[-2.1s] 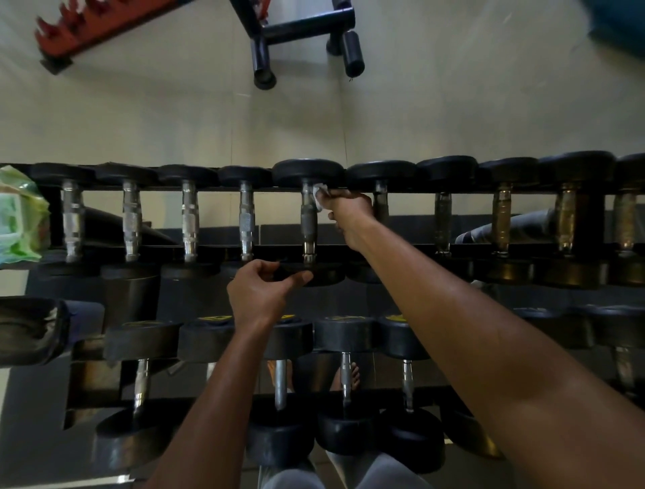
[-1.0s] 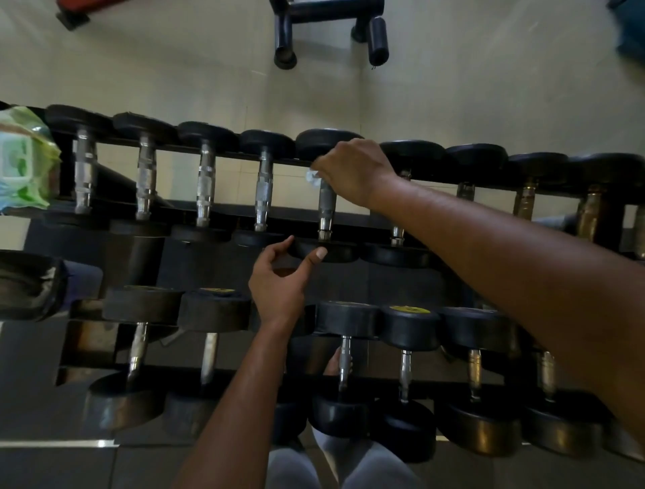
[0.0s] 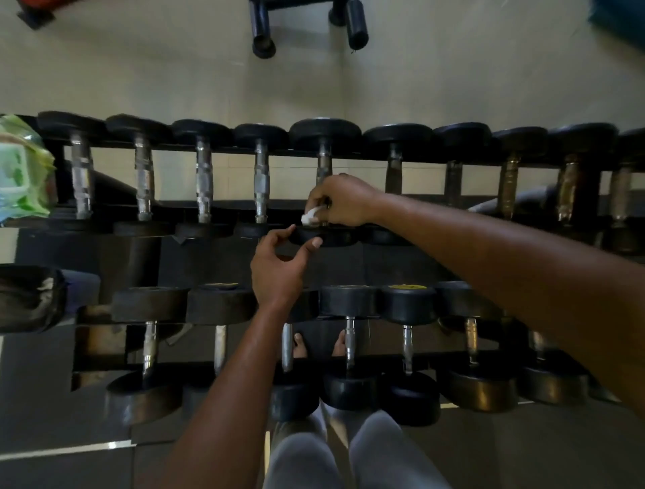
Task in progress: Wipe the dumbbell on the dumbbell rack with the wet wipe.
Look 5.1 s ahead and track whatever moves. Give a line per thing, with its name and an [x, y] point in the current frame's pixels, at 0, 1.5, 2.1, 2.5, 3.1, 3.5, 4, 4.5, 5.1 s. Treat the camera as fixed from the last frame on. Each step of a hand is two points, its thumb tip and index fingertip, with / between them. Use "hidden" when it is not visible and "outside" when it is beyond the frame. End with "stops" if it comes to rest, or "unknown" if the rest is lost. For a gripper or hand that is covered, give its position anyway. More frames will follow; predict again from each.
white wet wipe: [311, 216] [404, 207] [405, 214] [405, 218] [405, 217] [404, 211] [395, 194] [384, 159] [398, 162]
left hand: [316, 237]/[296, 229] [403, 236]/[386, 230] stops
right hand: [313, 216]/[308, 213] [407, 208]/[397, 202] [378, 214]/[384, 207] [407, 218]/[412, 219] [403, 215]/[405, 215] [399, 219]/[395, 215] [399, 192]/[399, 192] [386, 153]/[386, 162] [400, 157]/[401, 158]

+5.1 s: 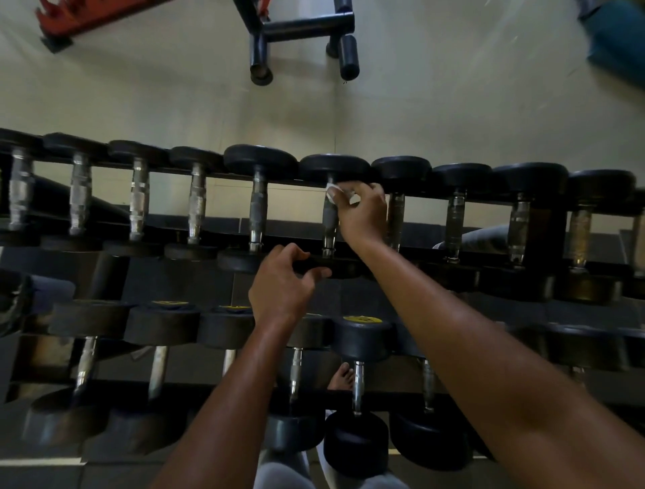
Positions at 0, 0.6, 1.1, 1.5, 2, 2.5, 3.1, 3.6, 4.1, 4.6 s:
white wet wipe: [334, 193] [344, 191] [339, 241] [316, 194] [317, 201] [318, 246] [347, 196] [338, 188] [328, 196] [326, 245]
left hand: [328, 267]/[309, 260] [327, 268]/[309, 262] [326, 268]/[309, 261] [326, 269]/[307, 260] [327, 268]/[305, 254] [328, 271]/[301, 272] [336, 275]/[321, 275] [302, 265]/[317, 283] [340, 268]/[310, 264] [335, 266]/[302, 259]
right hand: [334, 187]/[338, 189] [338, 195]/[338, 199] [338, 235]/[344, 238] [322, 190]/[322, 195] [320, 193]/[320, 199] [320, 244]/[312, 240] [353, 195]/[353, 190] [346, 187]/[347, 183] [328, 197]/[334, 196] [327, 247]/[334, 246]

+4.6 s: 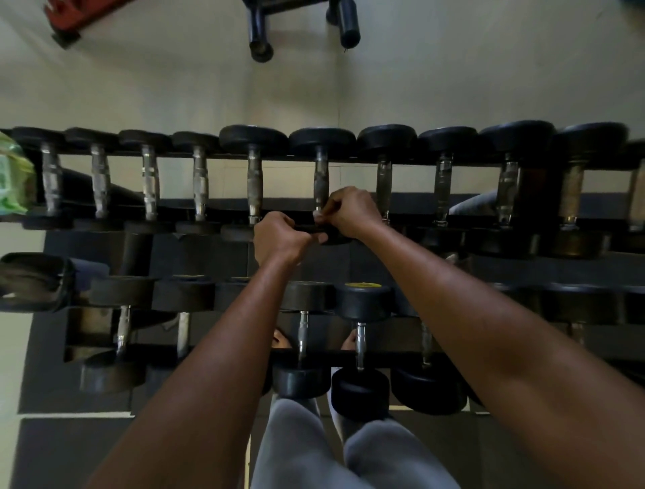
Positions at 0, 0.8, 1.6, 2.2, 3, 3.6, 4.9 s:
white wet wipe: [319, 215] [333, 185] [309, 162] [303, 171] [313, 216] [370, 205] [372, 213]
left hand: [325, 232]/[295, 227] [324, 233]/[296, 228] [324, 232]/[295, 230] [313, 237]/[290, 229] [315, 236]/[294, 233] [330, 230]/[308, 223] [390, 234]/[362, 223]
right hand: [320, 216]/[325, 215] [332, 188]/[335, 187] [317, 157]/[319, 165] [304, 164]/[301, 166] [311, 219]/[306, 215] [368, 207]/[376, 193] [373, 214]/[380, 210]

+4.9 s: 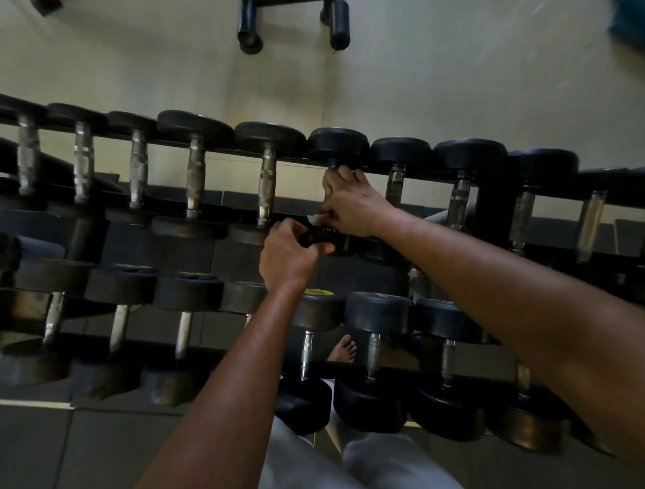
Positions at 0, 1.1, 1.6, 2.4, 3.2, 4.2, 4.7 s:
white wet wipe: [316, 219] [333, 220] [342, 223] [328, 168] [336, 171] [346, 188] [340, 220]
right hand: [316, 220]/[326, 216] [336, 224]/[340, 222] [342, 222]/[345, 221] [338, 160]/[342, 170] [345, 168]/[349, 171] [342, 186]/[346, 191] [338, 216]/[343, 217]

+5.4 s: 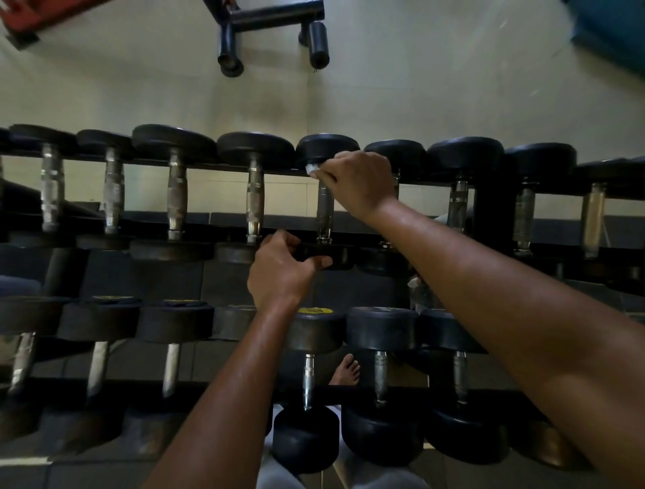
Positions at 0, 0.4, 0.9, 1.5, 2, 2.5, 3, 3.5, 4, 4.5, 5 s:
white wet wipe: [312, 169] [310, 178] [309, 234] [338, 174] [333, 175] [326, 183] [320, 231] [334, 235] [337, 194] [315, 177] [309, 201]
left hand: [330, 253]/[299, 240] [328, 269]/[309, 278] [347, 266]/[299, 257] [311, 255]/[318, 264] [332, 252]/[300, 249] [332, 255]/[305, 254] [335, 252]/[307, 250] [332, 252]/[305, 247] [331, 253]/[306, 247] [332, 253]/[302, 247] [324, 255]/[300, 245]
right hand: [315, 164]/[332, 181] [312, 173]/[321, 178] [312, 233]/[313, 232] [341, 175]/[344, 176] [337, 172]/[342, 170] [325, 185]/[332, 183] [314, 233]/[322, 231] [331, 232]/[335, 232] [333, 191]/[337, 196] [320, 170]/[319, 173] [308, 183]/[305, 184]

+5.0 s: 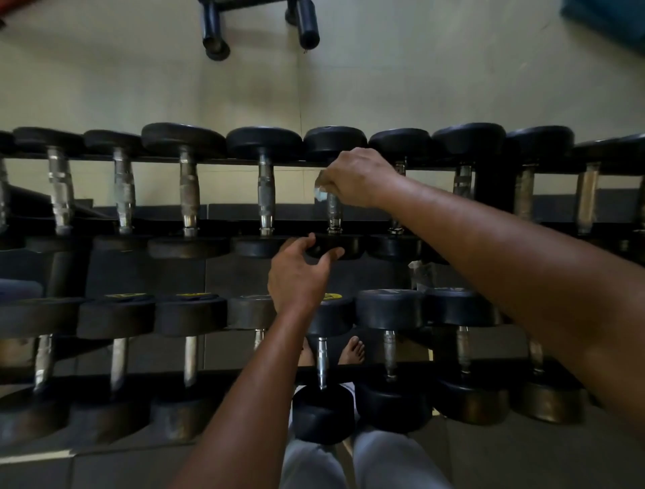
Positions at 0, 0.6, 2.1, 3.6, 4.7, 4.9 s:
white wet wipe: [321, 193] [323, 227] [394, 219] [408, 223] [395, 167] [399, 166]
left hand: [340, 245]/[315, 236] [339, 245]/[318, 237] [404, 247]/[380, 235] [406, 247]/[381, 234] [407, 248]/[386, 239] [408, 247]/[386, 237]
right hand: [320, 176]/[316, 176] [331, 226]/[321, 221] [402, 218]/[399, 212] [411, 227]/[410, 224] [403, 168]/[405, 172] [405, 169]/[406, 168]

